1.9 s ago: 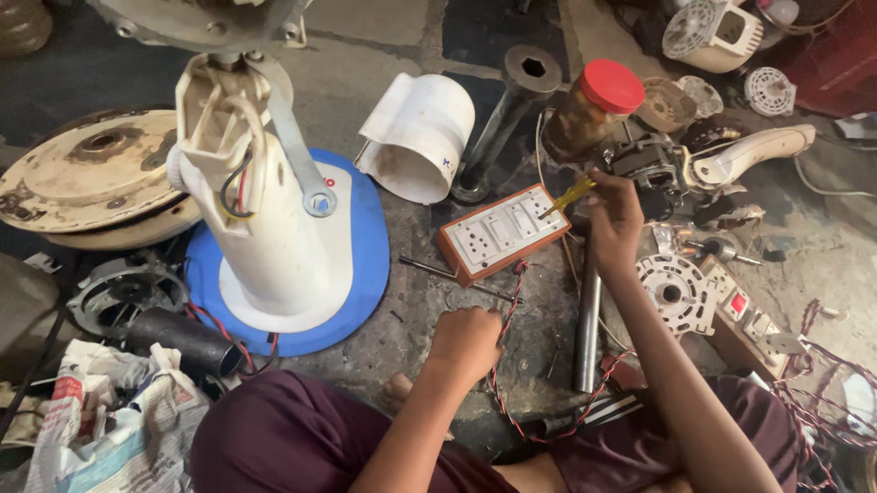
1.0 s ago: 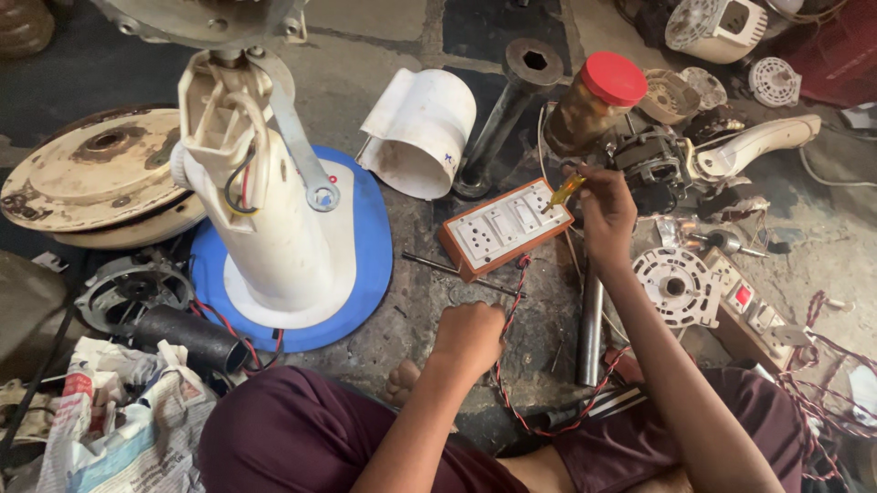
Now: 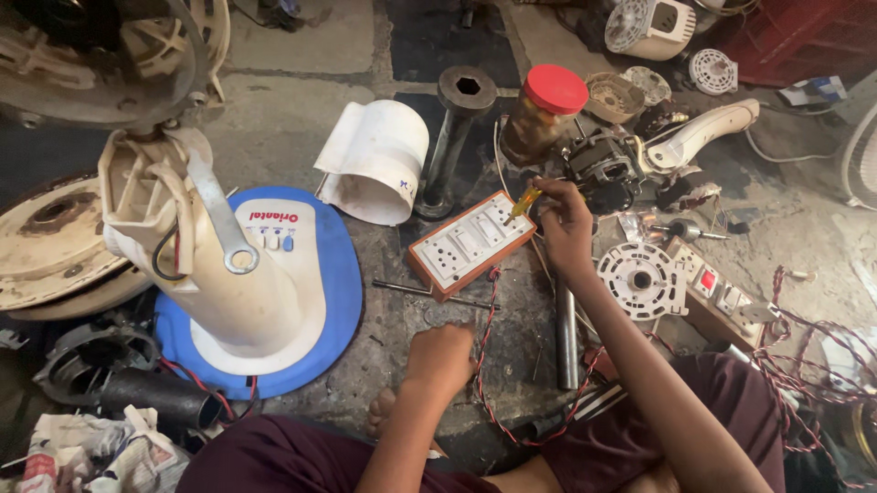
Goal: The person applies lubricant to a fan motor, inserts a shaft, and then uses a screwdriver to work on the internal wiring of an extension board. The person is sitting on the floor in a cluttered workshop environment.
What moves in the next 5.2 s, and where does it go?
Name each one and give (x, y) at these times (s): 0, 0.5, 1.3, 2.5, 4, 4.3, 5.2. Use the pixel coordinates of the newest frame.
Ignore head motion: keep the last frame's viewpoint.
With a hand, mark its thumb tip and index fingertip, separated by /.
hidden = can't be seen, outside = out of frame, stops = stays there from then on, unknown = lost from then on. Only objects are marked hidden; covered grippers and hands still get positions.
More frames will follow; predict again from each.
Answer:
orange and white extension board: (473, 244) (473, 244) (473, 244) (473, 244) (492, 254) (506, 282) (625, 426)
yellow tester screwdriver: (523, 204) (524, 206) (525, 207) (497, 332) (505, 335) (528, 328) (584, 338)
white plug with twisted red-black cord: (758, 314) (758, 314) (758, 314) (755, 327) (631, 363) stops
left hand: (473, 364)/(465, 347) (471, 362)/(464, 346) (470, 363)/(464, 343) (455, 363)/(444, 340) (485, 283)/(457, 244) (442, 331)/(475, 322) (646, 484)/(579, 374)
right hand: (547, 208)/(540, 188) (548, 211)/(541, 186) (545, 216)/(537, 188) (739, 335)/(750, 335) (509, 355)/(519, 317) (534, 334)/(530, 321) (540, 347)/(522, 337)

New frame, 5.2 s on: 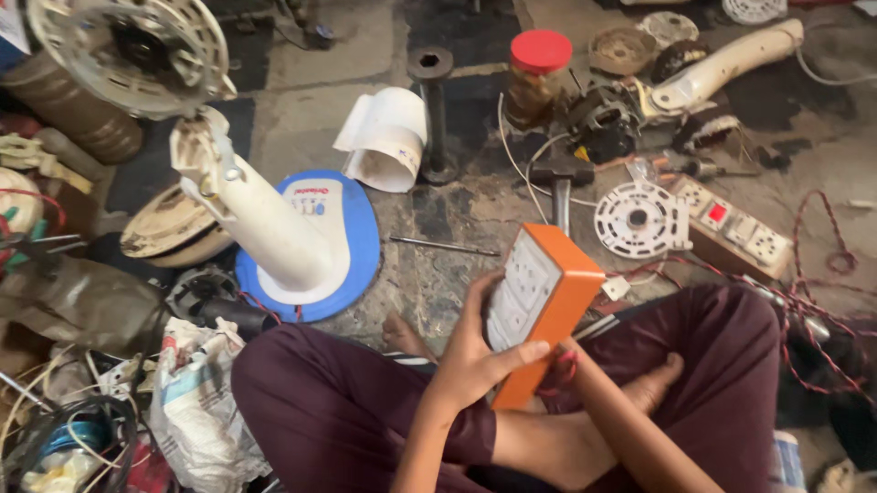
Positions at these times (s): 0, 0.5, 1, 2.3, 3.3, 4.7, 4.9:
orange and white extension board: (540, 310) (478, 277) (476, 279) (481, 285) stops
yellow tester screwdriver: (576, 270) (607, 272) (565, 266) (544, 260) (541, 263) stops
left hand: (540, 345)/(503, 273) (504, 306)/(488, 262) (493, 293)/(493, 274) (504, 303)/(490, 254) stops
right hand: (535, 282)/(520, 274) (620, 241)/(608, 246) (585, 233)/(576, 236) (566, 229)/(556, 253) (547, 226)/(547, 259) (559, 222)/(547, 242) (562, 225)/(546, 251)

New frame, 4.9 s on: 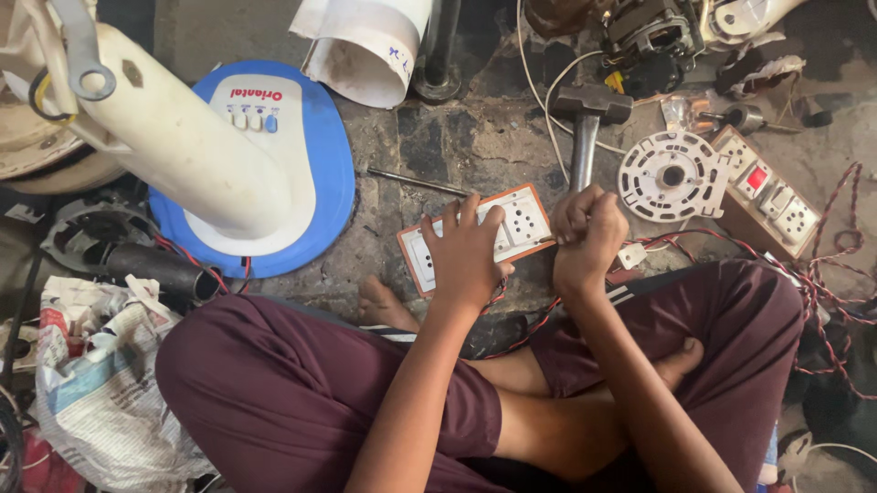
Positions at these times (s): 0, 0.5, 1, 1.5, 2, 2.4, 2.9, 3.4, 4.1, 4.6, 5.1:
right hand: (616, 196)/(581, 223) (611, 187)/(579, 211) (581, 189)/(571, 230) (562, 214)/(582, 220) (545, 245)/(561, 255) (590, 253)/(582, 247) (571, 251)/(570, 251) (567, 255)/(576, 248) (556, 257)/(543, 233) (572, 246)/(572, 245) (575, 237)/(574, 249)

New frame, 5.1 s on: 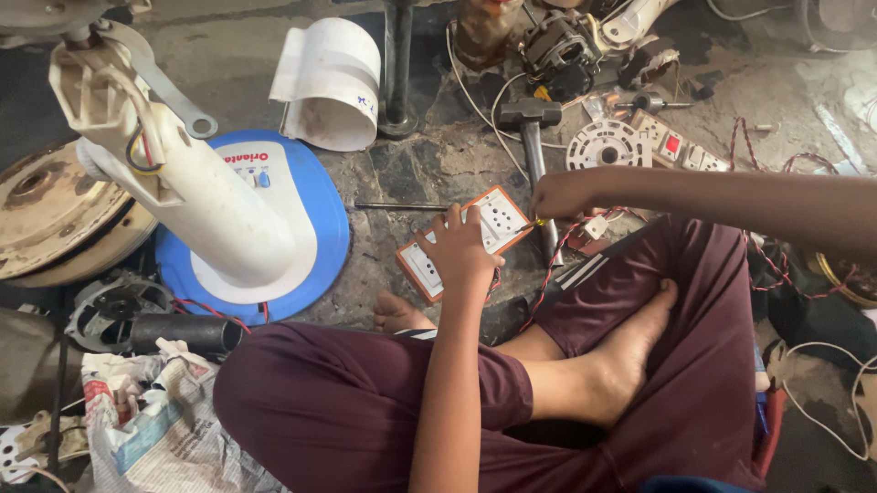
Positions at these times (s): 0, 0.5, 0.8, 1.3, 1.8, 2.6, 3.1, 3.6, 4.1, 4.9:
yellow tester screwdriver: (540, 220) hidden hidden hidden hidden hidden hidden (537, 217) (555, 208) (563, 200)
left hand: (498, 266)/(473, 211) (499, 264)/(474, 212) (498, 265)/(476, 216) (501, 267)/(476, 210) (500, 262)/(477, 213) (498, 263)/(474, 211) (499, 267)/(473, 209) (499, 262)/(472, 206) (512, 253)/(490, 204) (506, 237)/(529, 222)
right hand: (548, 215)/(550, 226) (542, 227)/(553, 224) (556, 231)/(554, 226) (548, 231)/(566, 237) (536, 240)/(531, 228) (548, 237)/(539, 228) (553, 228)/(561, 229) (558, 222)/(556, 216) (560, 215)/(555, 185) (565, 205)/(574, 181)

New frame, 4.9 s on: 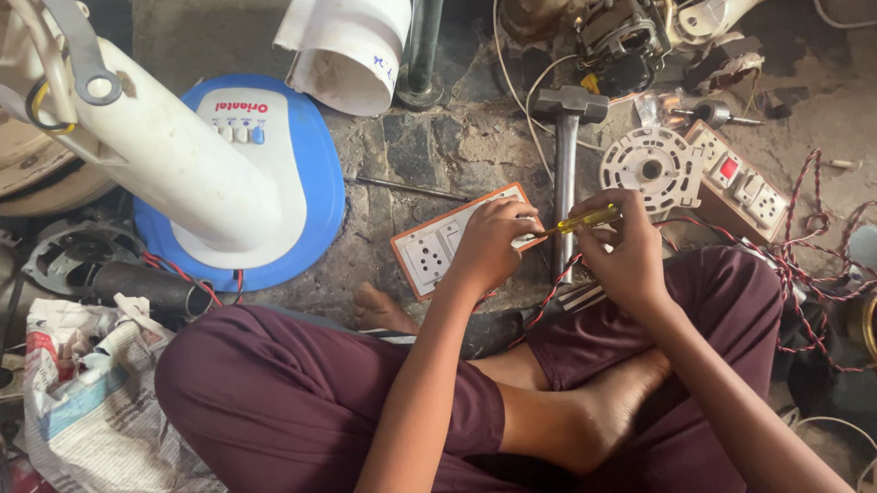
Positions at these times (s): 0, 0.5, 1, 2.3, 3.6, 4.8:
yellow tester screwdriver: (578, 222) (565, 229) (538, 236) (553, 236) (648, 260) (634, 278)
left hand: (509, 247)/(538, 236) (513, 240)/(541, 229) (540, 237)/(548, 216) (547, 242)/(549, 207) (521, 246)/(524, 238) (516, 164)/(512, 156)
right hand: (579, 228)/(595, 203) (561, 233)/(596, 222) (568, 240)/(526, 226) (534, 238)/(553, 206) (647, 268)/(665, 251) (633, 288)/(653, 272)

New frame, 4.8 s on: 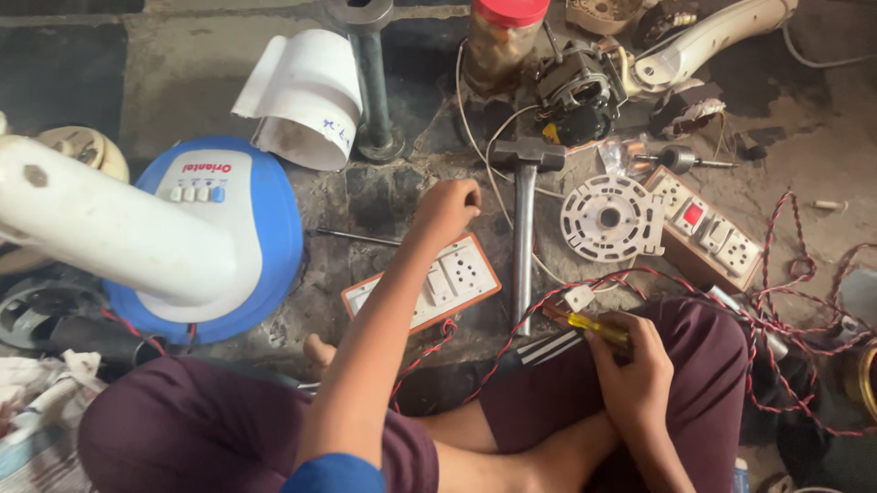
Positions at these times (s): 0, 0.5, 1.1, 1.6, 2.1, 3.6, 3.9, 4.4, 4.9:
yellow tester screwdriver: (592, 326) (537, 254) (486, 230) (473, 235) (464, 236) (458, 222) (455, 223) (456, 226) (449, 236)
left hand: (479, 210)/(476, 203) (463, 286)/(443, 237) (464, 290)/(459, 238) (466, 291)/(458, 241) (465, 293)/(457, 240) (453, 238)/(456, 199) (464, 246)/(464, 222) (467, 246)/(461, 232) (470, 247)/(467, 231)
right hand: (592, 337)/(611, 320) (541, 261)/(558, 234) (494, 237)/(499, 214) (487, 242)/(486, 222) (475, 243)/(474, 225) (479, 168)/(465, 192) (447, 212)/(479, 197) (456, 241)/(465, 205) (448, 250)/(454, 214)

